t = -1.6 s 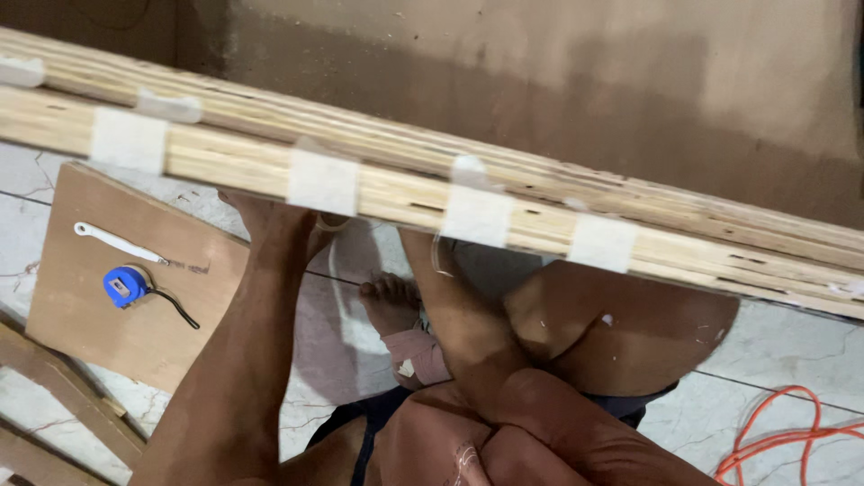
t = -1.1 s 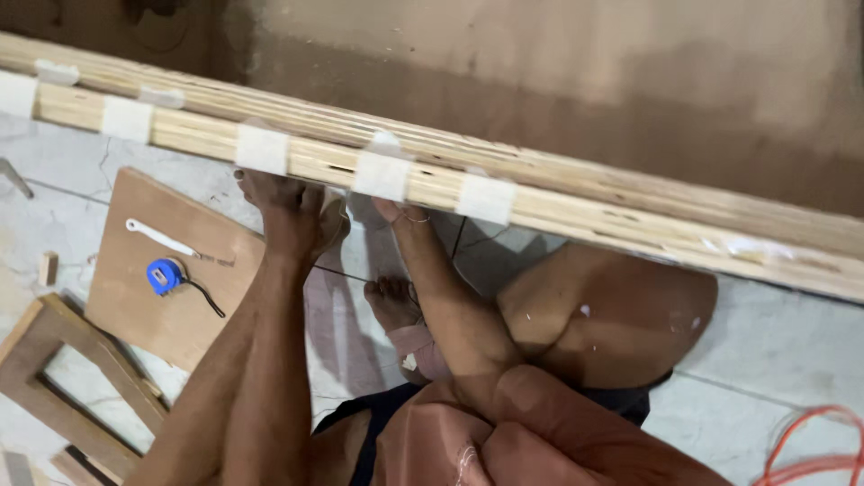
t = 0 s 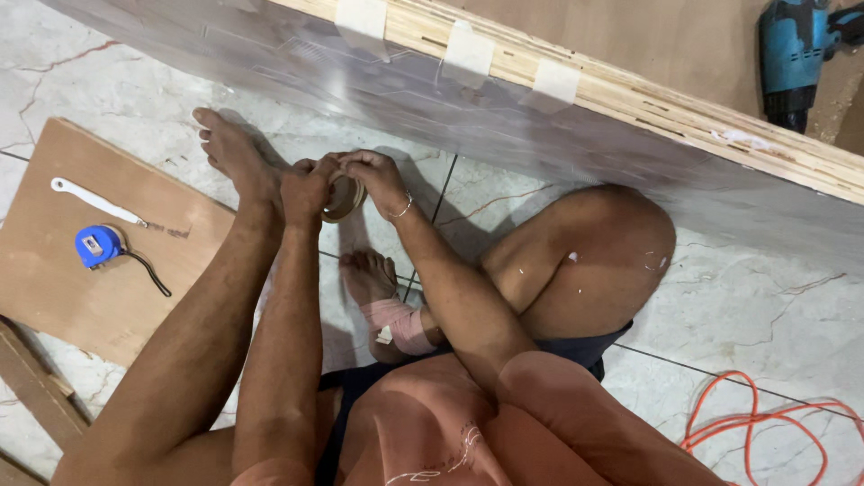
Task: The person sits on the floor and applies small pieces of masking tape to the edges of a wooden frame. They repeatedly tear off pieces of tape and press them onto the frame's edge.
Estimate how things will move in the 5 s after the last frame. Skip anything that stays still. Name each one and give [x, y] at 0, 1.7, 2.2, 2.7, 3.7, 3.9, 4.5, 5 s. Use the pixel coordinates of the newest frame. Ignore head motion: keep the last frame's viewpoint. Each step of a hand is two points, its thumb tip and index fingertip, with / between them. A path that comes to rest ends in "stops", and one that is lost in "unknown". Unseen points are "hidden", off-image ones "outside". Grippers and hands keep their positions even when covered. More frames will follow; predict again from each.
roll of masking tape: [343, 193] [354, 172] [354, 186] hidden hidden [338, 219] [330, 215] [340, 204]
left hand: [337, 143]/[336, 163] [375, 144]/[384, 155] [386, 149]/[386, 158] [370, 134]/[364, 130] [381, 183]/[378, 180] [347, 205]/[345, 204] [334, 200]/[333, 195] [342, 190]/[341, 187]
right hand: [326, 154]/[319, 146] [416, 103]/[389, 89] [421, 105]/[398, 80] [450, 114]/[420, 87] [443, 107]/[419, 80] [426, 98]/[411, 86] [369, 112]/[367, 108] [384, 117]/[384, 110]

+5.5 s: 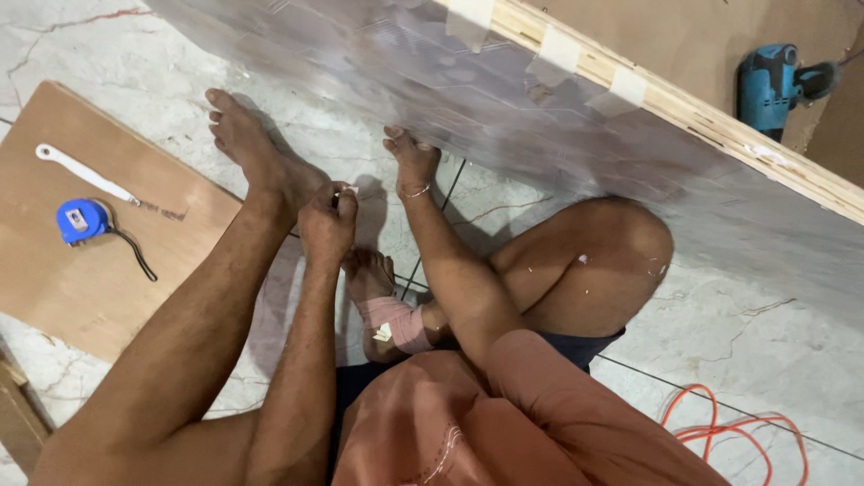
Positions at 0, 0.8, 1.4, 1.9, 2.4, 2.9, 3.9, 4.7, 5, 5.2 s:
roll of masking tape: [344, 200] [362, 212] [388, 234] [400, 241] [389, 241] [389, 244] [413, 277] [403, 260] [399, 253] [403, 239]
left hand: [348, 190]/[345, 185] [364, 186]/[361, 178] [395, 205]/[393, 196] [408, 210]/[406, 205] [396, 213]/[395, 211] [396, 211]/[394, 209] [505, 248]/[499, 244] unknown
right hand: [391, 114]/[397, 109] [450, 135]/[447, 123] [508, 161]/[511, 155] [503, 169]/[501, 158] [502, 182]/[500, 169] [753, 283]/[788, 291] [719, 270]/[722, 279] [738, 280]/[734, 287] [788, 302]/[779, 298] [779, 298]/[776, 288]

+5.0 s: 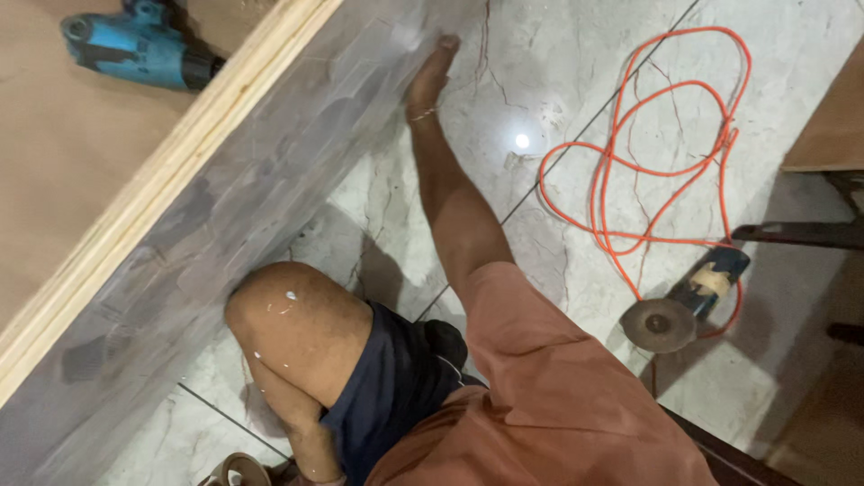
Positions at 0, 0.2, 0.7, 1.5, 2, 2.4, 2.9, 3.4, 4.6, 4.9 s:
roll of masking tape: [240, 472] [219, 474] outside [227, 477] [221, 448] [221, 473] [246, 481] outside outside outside
left hand: [178, 460]/[184, 454] [177, 467]/[182, 460] outside/[210, 480] [201, 474]/[203, 462] [197, 435]/[195, 422] [201, 430]/[201, 415] [230, 425]/[224, 405] [236, 440]/[242, 404] [257, 449]/[255, 432] [248, 452]/[240, 444]
right hand: [456, 24]/[466, 12] [445, 38]/[448, 16] [275, 238]/[331, 177] [341, 143]/[390, 64] [316, 214]/[321, 147] [210, 444]/[192, 436] [236, 422]/[204, 431] [248, 432]/[226, 434] [213, 390]/[198, 389] [255, 417]/[252, 408]

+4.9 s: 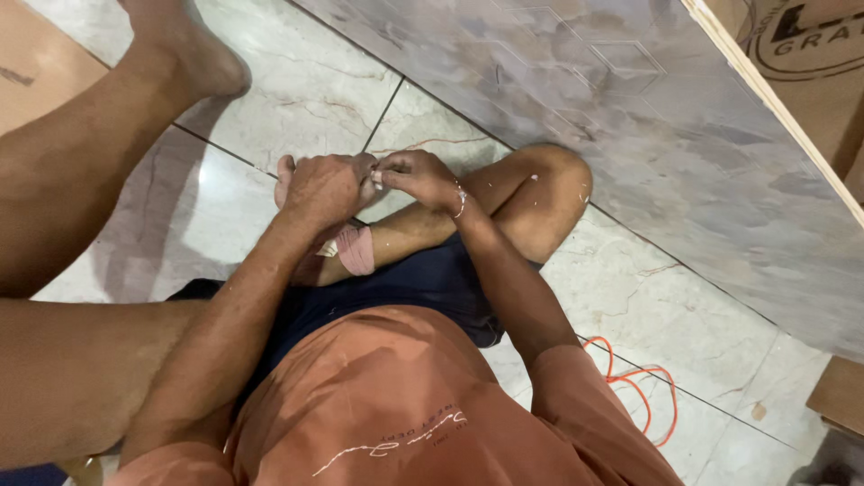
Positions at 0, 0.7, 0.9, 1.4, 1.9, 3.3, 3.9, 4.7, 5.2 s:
roll of masking tape: [367, 192] hidden hidden hidden hidden [341, 133] stops
small piece of masking tape: hidden hidden hidden hidden hidden [394, 115] [346, 68] [350, 55] [351, 50]
left hand: [374, 185]/[365, 171] [361, 171]/[356, 162] [361, 163]/[361, 153] [365, 167]/[366, 163] [372, 160]/[373, 155] [393, 126]/[391, 111] [342, 50]/[346, 58] [351, 25]/[358, 30] [352, 27]/[360, 46]
right hand: [380, 177]/[376, 169] [368, 171]/[368, 166] [366, 159]/[367, 153] [378, 162]/[379, 156] [382, 158]/[384, 152] [403, 99]/[388, 97] [395, 73]/[381, 74] [369, 47]/[356, 31] [366, 37]/[366, 25]

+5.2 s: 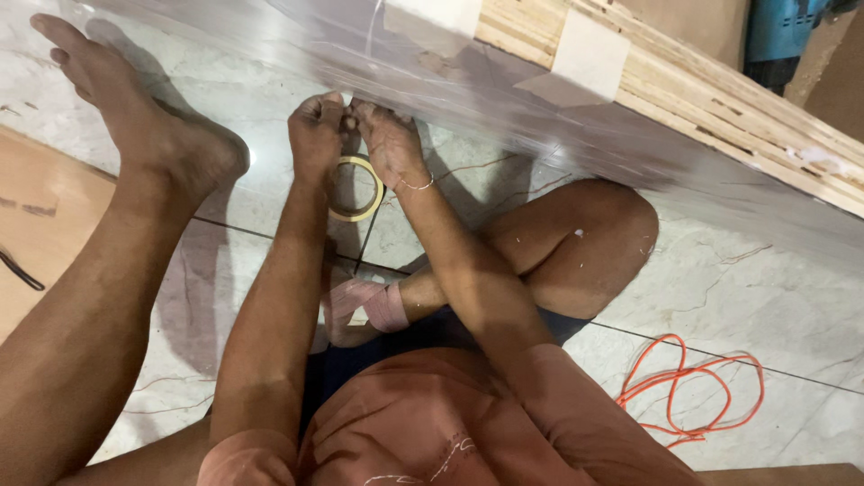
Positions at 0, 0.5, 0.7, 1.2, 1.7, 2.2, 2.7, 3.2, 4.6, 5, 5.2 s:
roll of masking tape: [352, 188] [352, 188] [352, 188] [352, 188] [352, 188] [352, 188] [352, 188] [352, 188] [381, 186] [386, 202] [387, 200]
left hand: [342, 72]/[356, 89] [339, 86]/[348, 93] [344, 77]/[351, 87] [345, 72]/[353, 87] [344, 73]/[354, 76] [314, 64]/[325, 75] [385, 107]/[386, 68] [386, 115]/[380, 74] [378, 231]/[380, 211] [390, 228]/[379, 197] [399, 219]/[382, 181]
right hand: [359, 84]/[357, 66] [354, 82]/[355, 64] [352, 85]/[356, 73] [367, 90]/[363, 62] [409, 93]/[377, 58] [364, 99]/[359, 60] [381, 84]/[364, 68] [385, 85]/[362, 63] [434, 163]/[405, 152] [396, 182]/[401, 173] [402, 181]/[404, 176]

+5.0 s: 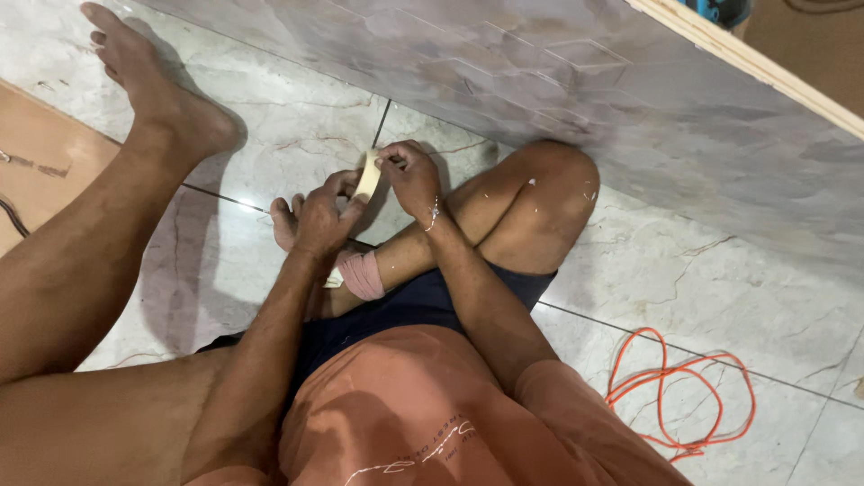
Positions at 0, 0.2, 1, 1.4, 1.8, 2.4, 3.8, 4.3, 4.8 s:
roll of masking tape: [366, 180] [364, 177] [363, 175] [361, 177] [355, 190] [359, 199] [366, 121] stops
left hand: [368, 193]/[358, 168] [375, 183]/[361, 153] [387, 129]/[384, 145] [380, 133]/[384, 148] [358, 136]/[371, 150] [340, 132]/[361, 151] [382, 104]/[379, 103] [381, 99]/[383, 108] [383, 105]/[381, 119]
right hand: [373, 156]/[378, 149] [378, 155]/[380, 152] [380, 107]/[381, 101] [375, 107]/[378, 101] [367, 139]/[354, 126] [356, 148]/[352, 122] [369, 77]/[371, 71] [384, 84]/[389, 75] [383, 75]/[385, 63]

